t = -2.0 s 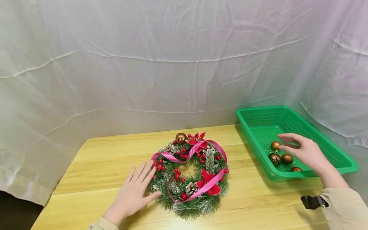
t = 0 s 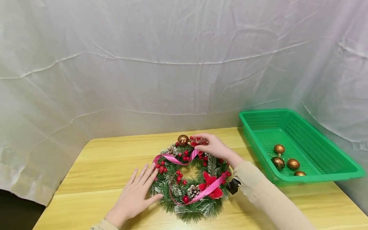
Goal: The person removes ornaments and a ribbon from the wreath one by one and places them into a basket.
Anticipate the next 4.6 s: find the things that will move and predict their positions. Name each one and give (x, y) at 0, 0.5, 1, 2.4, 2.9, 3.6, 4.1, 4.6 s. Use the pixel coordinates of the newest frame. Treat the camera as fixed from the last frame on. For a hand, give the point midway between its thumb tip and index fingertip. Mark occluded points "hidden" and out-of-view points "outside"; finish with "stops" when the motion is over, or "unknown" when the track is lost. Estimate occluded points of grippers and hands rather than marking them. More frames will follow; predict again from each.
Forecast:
shiny gold ball ornament: (183, 140) (183, 140) (183, 140) (206, 149) (221, 153) (245, 154) (260, 149) (272, 152)
right hand: (195, 143) (193, 145) (192, 143) (214, 140) (230, 142) (250, 140) (266, 136) (280, 138)

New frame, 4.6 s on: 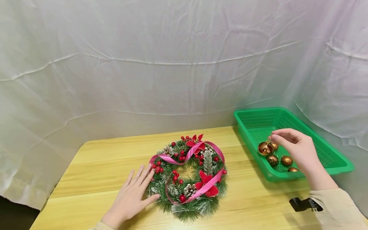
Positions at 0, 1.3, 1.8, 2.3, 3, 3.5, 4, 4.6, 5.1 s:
shiny gold ball ornament: (265, 149) (285, 158) (286, 162) (274, 168) stops
right hand: (273, 136) (293, 147) (294, 150) (294, 149) (258, 149) (220, 173) (203, 187) (207, 178) (207, 151)

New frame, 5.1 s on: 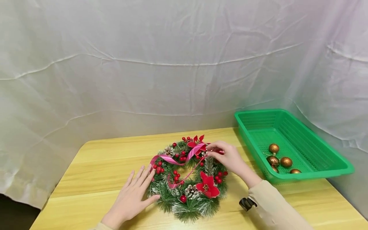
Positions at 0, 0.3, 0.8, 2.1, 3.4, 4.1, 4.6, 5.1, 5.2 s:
pink satin ribbon: (196, 155) (195, 156) (193, 156) (195, 152) (169, 185) (168, 187) (166, 187) (181, 171) (185, 163)
right hand: (208, 152) (209, 149) (205, 147) (206, 142) (170, 180) (168, 187) (170, 185) (184, 163) (190, 157)

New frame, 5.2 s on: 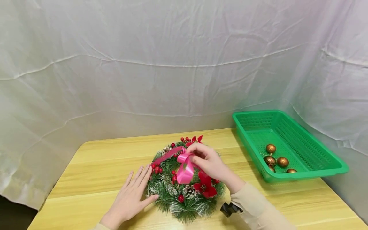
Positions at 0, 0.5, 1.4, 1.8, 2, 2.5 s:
pink satin ribbon: (184, 163) (211, 145) (272, 127) (282, 137) (284, 141) (281, 157)
right hand: (188, 157) (219, 137) (277, 116) (286, 128) (288, 133) (285, 142)

